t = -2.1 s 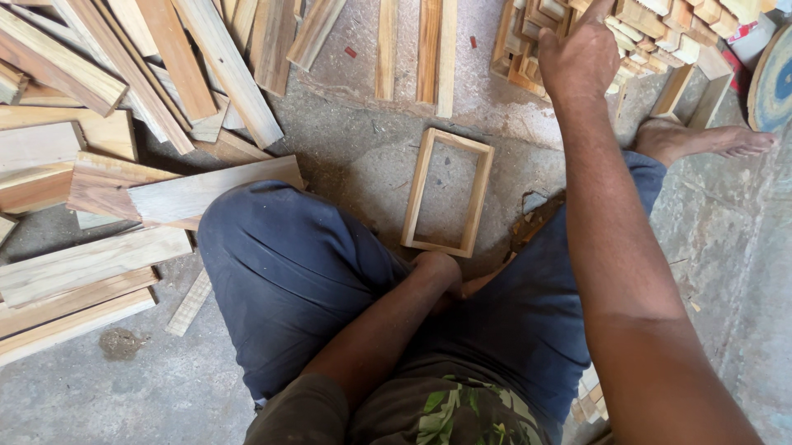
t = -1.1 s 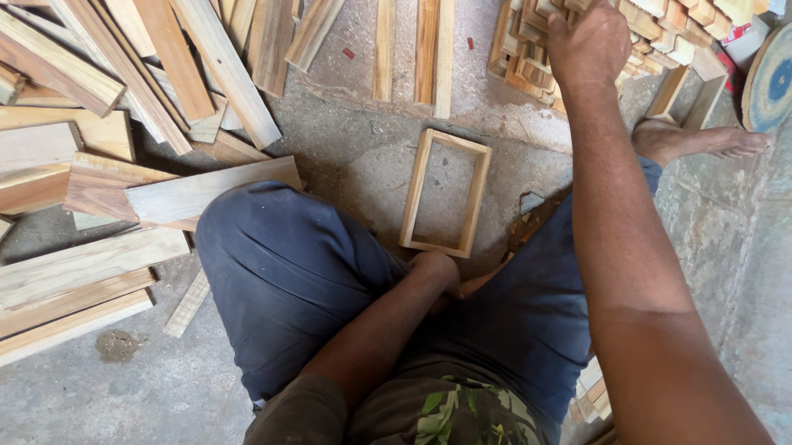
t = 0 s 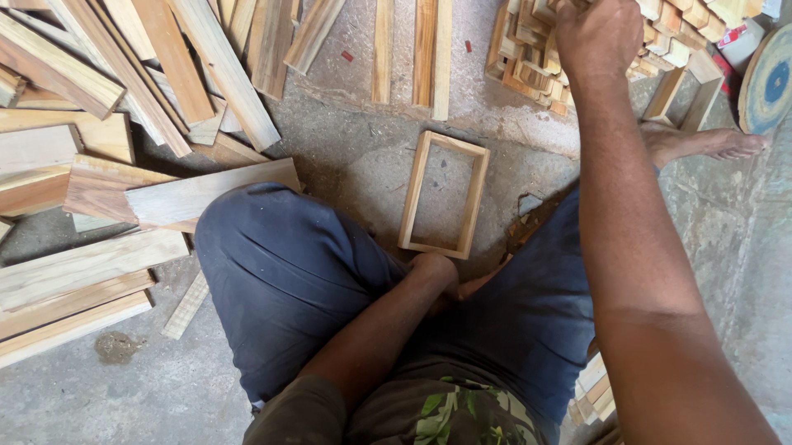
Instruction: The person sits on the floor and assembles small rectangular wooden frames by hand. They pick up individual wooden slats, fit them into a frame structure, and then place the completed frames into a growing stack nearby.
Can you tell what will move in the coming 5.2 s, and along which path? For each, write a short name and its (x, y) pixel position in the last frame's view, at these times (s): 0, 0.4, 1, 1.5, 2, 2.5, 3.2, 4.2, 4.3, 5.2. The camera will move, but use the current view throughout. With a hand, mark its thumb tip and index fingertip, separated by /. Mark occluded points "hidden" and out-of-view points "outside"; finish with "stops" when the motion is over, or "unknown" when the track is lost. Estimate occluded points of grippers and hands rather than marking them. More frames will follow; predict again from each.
thick bunch of slatted wooden panels: (593, 389) (593, 389) (593, 389) (587, 334) (582, 326) (552, 298) (613, 350) (569, 359) stops
left hand: (461, 299)/(439, 285) (462, 301)/(441, 283) (432, 283)/(412, 279) (440, 290)/(406, 272) (441, 290)/(415, 271) (454, 289)/(426, 268) (619, 340)/(604, 327) (568, 355)/(559, 304) (565, 356)/(557, 301) (561, 358)/(554, 298)

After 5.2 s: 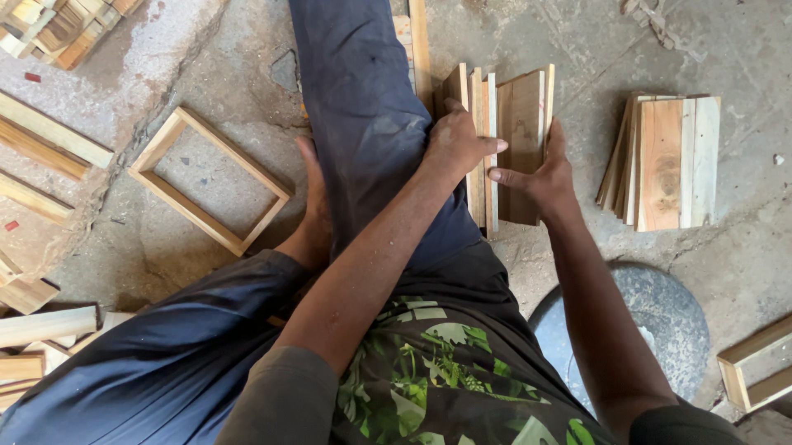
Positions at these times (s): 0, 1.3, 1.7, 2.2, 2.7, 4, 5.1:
thick bunch of slatted wooden panels: (512, 147) (514, 146) (519, 146) (512, 148) (539, 110) outside outside
thin bunch of slatted wooden panels: (464, 138) (464, 136) (466, 140) (460, 139) (455, 145) (463, 139) outside
left hand: (502, 147)/(443, 99) (487, 131)/(442, 101) (489, 132)/(449, 107) (486, 134)/(447, 109) (476, 138)/(441, 108) (477, 138)/(459, 127) (486, 105)/(463, 104)
right hand: (490, 172)/(551, 116) (495, 158)/(557, 121) (479, 170)/(564, 124) (491, 163)/(546, 138) (528, 129)/(573, 117) (499, 54)/(519, 39) outside

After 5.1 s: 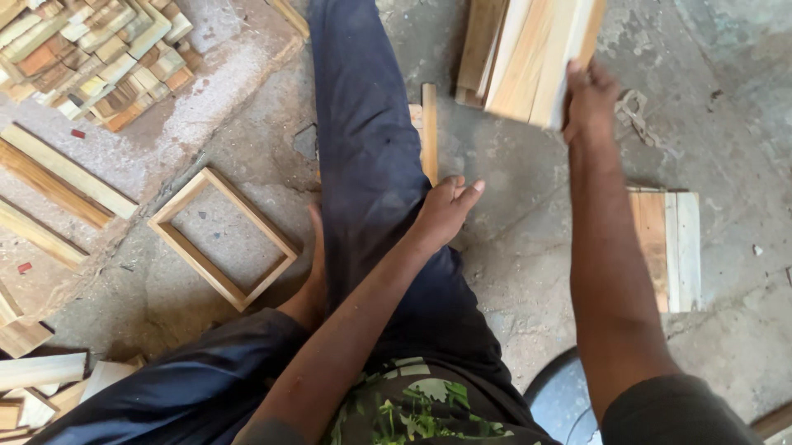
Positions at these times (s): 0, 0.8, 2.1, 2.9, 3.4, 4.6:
thin bunch of slatted wooden panels: (543, 56) (536, 60) (485, 64) (485, 64) hidden hidden
half orange, half white wooden panel: (665, 251) (665, 251) (664, 216) (562, 74) (509, 50) (509, 50)
pale cream wooden panel: hidden hidden hidden (666, 239) (666, 239) (614, 82)
left hand: (480, 183)/(460, 177) (481, 182)/(461, 178) (484, 181)/(462, 167) (436, 209)/(436, 195) (324, 254)/(313, 250) (321, 273)/(307, 284)
right hand: (571, 61)/(569, 50) (564, 76)/(563, 67) (642, 242)/(710, 229) (599, 94)/(623, 98) (621, 208)/(702, 210) (646, 111)/(656, 110)

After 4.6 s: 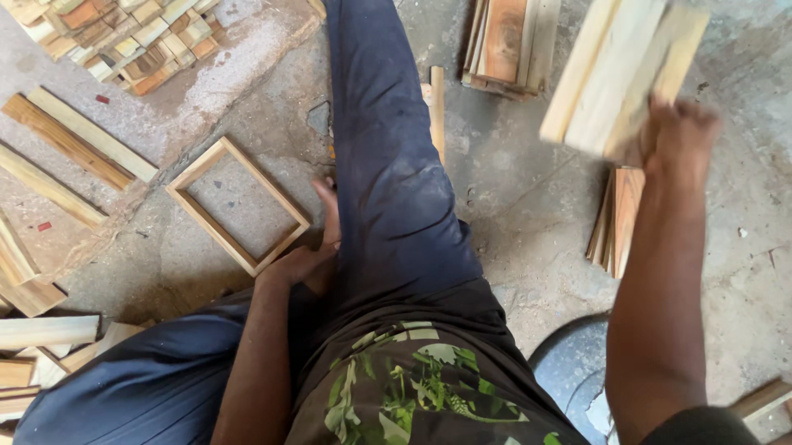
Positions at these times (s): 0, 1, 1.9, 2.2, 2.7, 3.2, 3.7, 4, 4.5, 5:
pale cream wooden panel: (622, 77) (518, 44) hidden hidden hidden hidden hidden hidden hidden hidden
red and tan striped wooden panel: (629, 216) (663, 204) (527, 49) (527, 49) (527, 49) (527, 49) hidden hidden hidden hidden
pale panel with orange centre stripe: hidden hidden (664, 220) (664, 220) (666, 203) (635, 180) (548, 26) (525, 44) stops
white panel with thin orange stripe: hidden hidden hidden hidden hidden (656, 216) (656, 216) (656, 216) (678, 206) (655, 102)
right hand: (654, 102)/(662, 102) (633, 233)/(694, 229) (573, 104)/(567, 103) (579, 190)/(631, 186) (621, 232)/(706, 234) (656, 194)/(666, 216) (585, 56)/(581, 64) (534, 170)/(575, 165) (637, 230)/(708, 237) (679, 138)/(675, 145)

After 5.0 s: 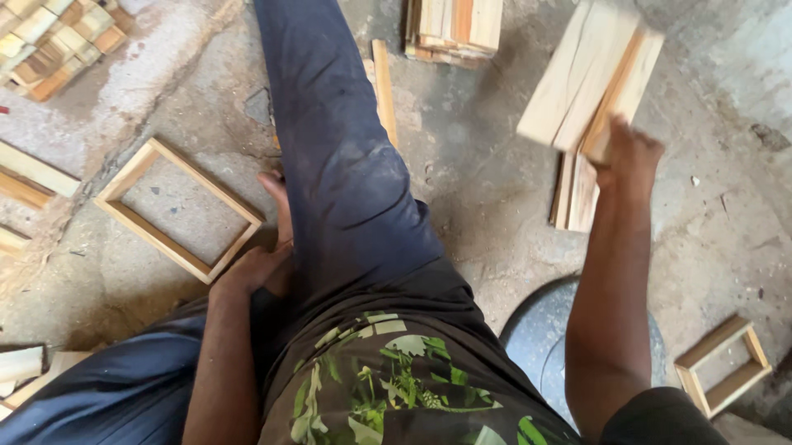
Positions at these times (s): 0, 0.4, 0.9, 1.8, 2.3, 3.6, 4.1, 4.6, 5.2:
white panel with thin orange stripe: (590, 82) (477, 28) (477, 28) (477, 28) hidden hidden hidden hidden hidden
knotty panel with yellowish edge: (582, 195) (582, 195) (610, 189) (590, 75) (496, 37) hidden hidden hidden hidden
beige panel with orange side stripe: hidden hidden hidden (586, 200) (586, 200) (493, 18) (484, 20) (484, 20) hidden
brown and cream wooden panel: hidden hidden hidden hidden hidden (603, 172) (592, 173) (589, 159) (488, 15)
left hand: (292, 247)/(271, 259) (286, 247)/(265, 252) (292, 243)/(268, 251) (289, 247)/(266, 256) (285, 244)/(260, 253) (281, 246)/(256, 254) (285, 239)/(262, 251) (287, 247)/(266, 257) (273, 249)/(254, 269)
right hand: (618, 117)/(615, 124) (523, 49)/(530, 66) (577, 213)/(644, 208) (620, 120)/(612, 120) (543, 130)/(568, 134) (545, 25)/(541, 38) (565, 207)/(604, 214) (601, 173)/(603, 173) (534, 23)/(534, 46)

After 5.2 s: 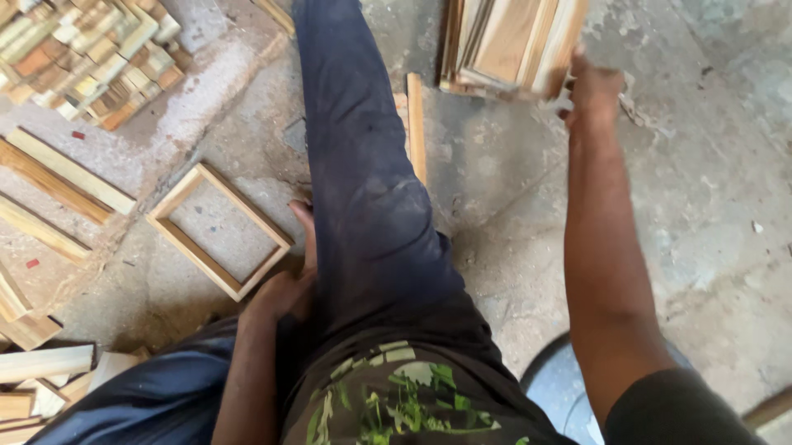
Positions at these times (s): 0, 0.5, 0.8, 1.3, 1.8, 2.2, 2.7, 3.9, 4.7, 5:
rectangular wooden frame: (220, 231) (220, 231) (220, 231) (220, 231) (220, 231) (220, 231) (220, 231) (220, 231) (279, 226) (276, 231)
brown and cream wooden panel: (530, 40) (533, 41) (522, 28) (416, 115) stops
wide reddish-brown plank: hidden hidden hidden outside outside outside outside (184, 272) (261, 220) (283, 216)
left hand: (315, 270)/(297, 287) (312, 262)/(299, 265) (322, 275)/(306, 286) (337, 269)/(321, 267) (337, 256)/(326, 244) (312, 303)/(307, 298) outside (61, 267)/(45, 256) (258, 253)/(255, 254) (251, 250)/(253, 251)
right hand: (579, 44)/(580, 66) (585, 4)/(580, 8) outside (232, 284)/(231, 197) (265, 276)/(264, 260) (347, 288)/(344, 282) (350, 292)/(340, 278) (243, 272)/(233, 239) (266, 230)/(235, 258) (295, 214)/(297, 223)

